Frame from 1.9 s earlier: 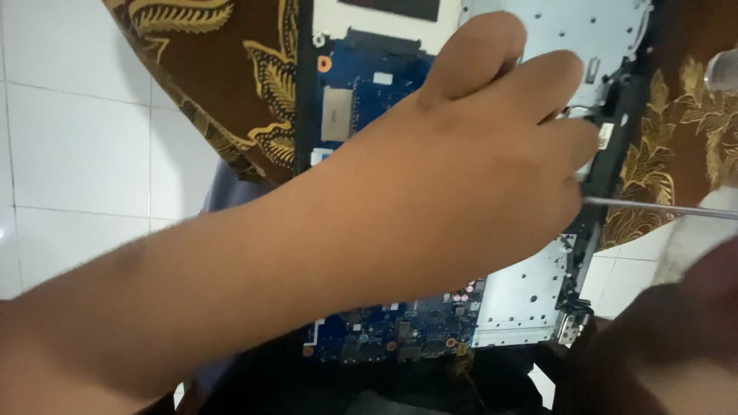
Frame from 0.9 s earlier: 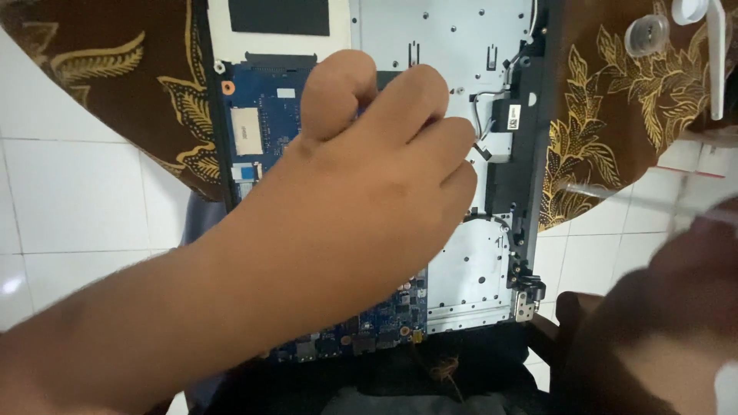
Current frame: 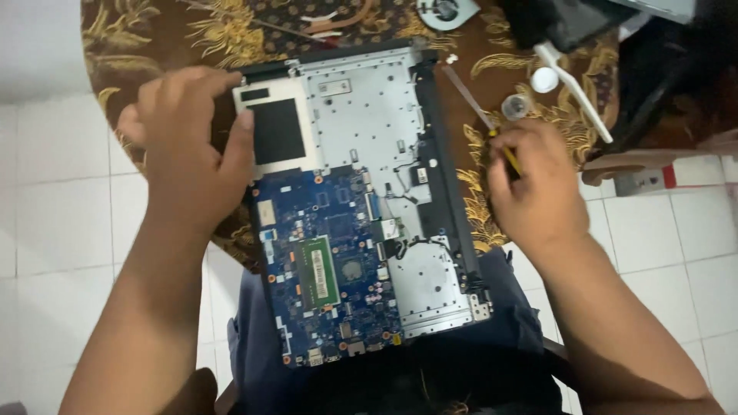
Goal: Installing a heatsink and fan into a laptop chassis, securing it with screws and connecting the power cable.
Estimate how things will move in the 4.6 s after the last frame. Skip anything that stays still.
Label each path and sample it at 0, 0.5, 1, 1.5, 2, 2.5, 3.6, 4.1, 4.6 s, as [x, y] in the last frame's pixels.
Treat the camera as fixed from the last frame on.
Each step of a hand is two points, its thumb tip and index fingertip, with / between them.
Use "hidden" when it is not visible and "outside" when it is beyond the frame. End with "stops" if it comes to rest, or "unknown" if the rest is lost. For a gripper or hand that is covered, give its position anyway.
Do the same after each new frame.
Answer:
yellow and black screwdriver: [494, 134] [483, 139] stops
metal hard drive bracket: hidden hidden outside outside outside [283, 118] [254, 134] [256, 134] [249, 136]
left hand: [242, 111]/[237, 76] [262, 125]/[245, 76] [262, 130]/[238, 79] [210, 124]/[224, 76] [218, 121]/[226, 75] [246, 159]/[259, 107] [183, 109]/[194, 80] [190, 117]/[205, 98] [200, 117]/[200, 83]
right hand: [498, 158]/[497, 146] [494, 160]/[495, 137] [570, 15]/outside outside outside [284, 171]/[312, 47] [286, 178]/[242, 97] [292, 172]/[242, 108] [288, 175]/[237, 106]

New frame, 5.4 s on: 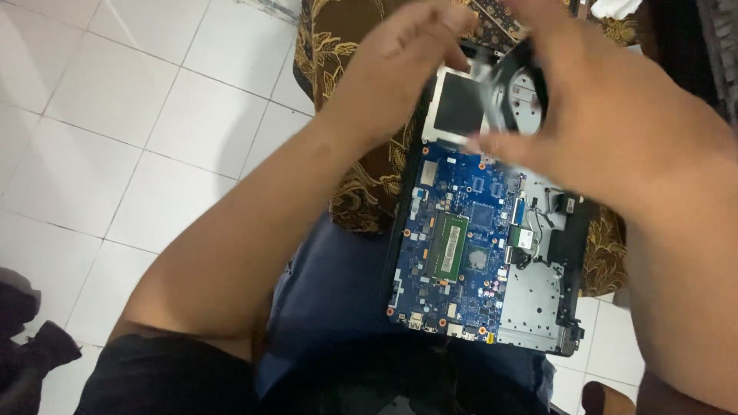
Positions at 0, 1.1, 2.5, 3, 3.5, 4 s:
metal hard drive bracket: [515, 98] [447, 88] [468, 101] stops
left hand: [458, 18]/[475, 37] [426, 33]/outside [456, 94]/[470, 34] [493, 70]/outside [469, 57]/outside [468, 57]/[475, 10]
right hand: [481, 146]/outside [427, 83]/[493, 20] [478, 136]/[494, 61] [671, 219]/[629, 237] [661, 193]/[676, 182] [667, 179]/[670, 170]

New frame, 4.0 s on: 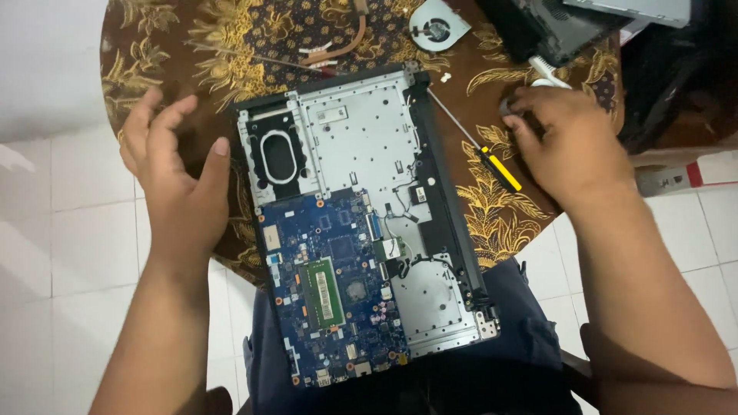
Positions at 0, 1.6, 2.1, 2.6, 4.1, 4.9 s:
yellow and black screwdriver: [481, 150] [481, 150] [481, 150] [481, 150] [604, 235] [550, 222]
small screw: hidden hidden hidden [436, 357] [363, 285] [364, 285]
left hand: [220, 143]/[198, 104] [222, 156]/[211, 139] [233, 197]/[248, 155] [409, 393]/[420, 368] [346, 288]/[360, 282] [361, 295]/[362, 283]
right hand: [510, 119]/[509, 108] [520, 108]/[528, 106] [506, 116]/[516, 118] [436, 365]/[455, 367] [630, 220]/[589, 256] [612, 241]/[564, 205]

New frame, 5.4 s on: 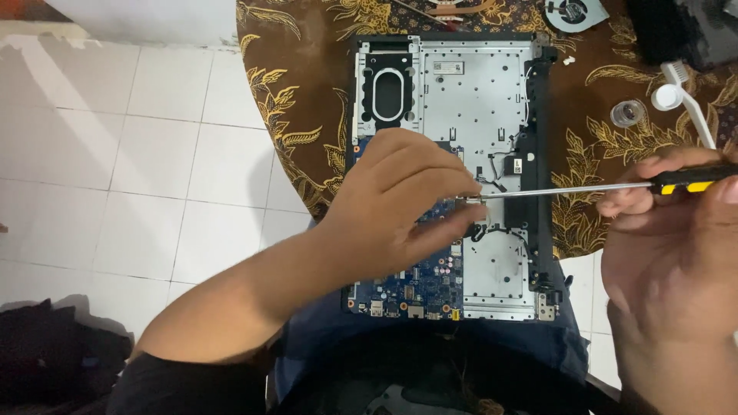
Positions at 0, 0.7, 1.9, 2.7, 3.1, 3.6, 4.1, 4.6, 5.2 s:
yellow and black screwdriver: [646, 186] hidden [503, 89] [441, 91] [459, 95] [467, 87] [439, 65] [430, 59] [431, 70]
small screw: [458, 197] hidden [419, 142] [385, 123] [401, 132] hidden hidden hidden hidden
left hand: [486, 210]/[475, 198] [391, 102]/[375, 41] [393, 109]/[373, 42] [393, 111]/[372, 44] [394, 112]/[373, 45] [425, 121]/[427, 99] [426, 108]/[424, 108] [415, 106]/[429, 98] [419, 116]/[427, 94]

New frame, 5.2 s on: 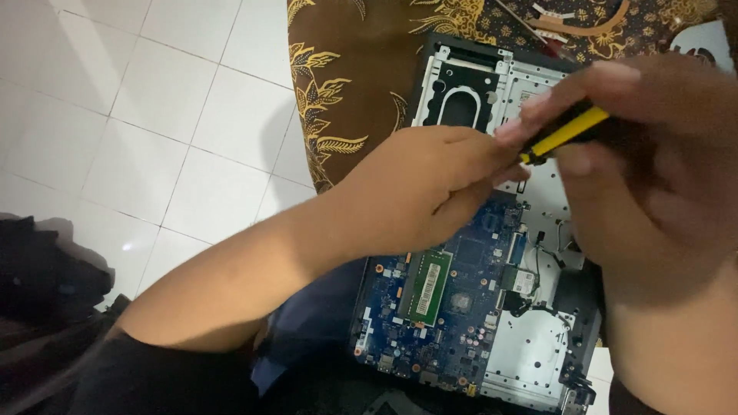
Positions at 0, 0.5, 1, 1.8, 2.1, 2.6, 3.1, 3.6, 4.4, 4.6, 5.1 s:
yellow and black screwdriver: [544, 144] [548, 153] [553, 144] [539, 138] [615, 90] [649, 36] outside outside outside outside outside
left hand: [502, 187]/[518, 160] [511, 179]/[522, 165] [510, 187]/[507, 179] [503, 174]/[503, 170] [502, 171]/[525, 129] outside outside [453, 60]/[459, 52] [443, 56]/[438, 58] stops
right hand: [568, 150]/[575, 87] [566, 167]/[616, 80] [543, 154]/[628, 67] [582, 159]/[628, 29] [699, 52]/[634, 49] [651, 75]/[660, 18] outside outside [713, 220]/[720, 214] [717, 221]/[734, 233] outside

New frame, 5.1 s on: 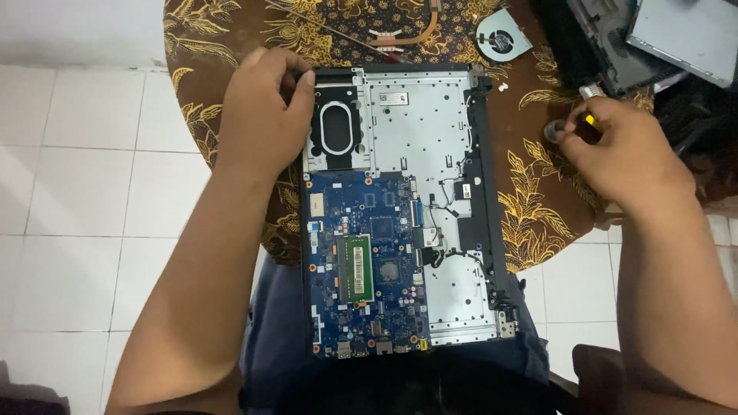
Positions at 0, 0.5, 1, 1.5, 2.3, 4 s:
yellow and black screwdriver: [589, 120] [479, 103] [368, 107] [369, 110] [441, 29] [390, 52]
small screw: hidden hidden hidden [335, 104] [319, 74] hidden
left hand: [307, 75]/[307, 79] [316, 81]/[323, 74] [330, 100]/[336, 103] [330, 100]/[331, 107] [311, 78]/[313, 77] [279, 65]/[292, 68]
right hand: [566, 131]/[569, 134] [440, 109]/[445, 100] [337, 110]/[343, 103] [361, 111]/[345, 101] [477, 15]/[450, 15] [458, 44]/[435, 46]

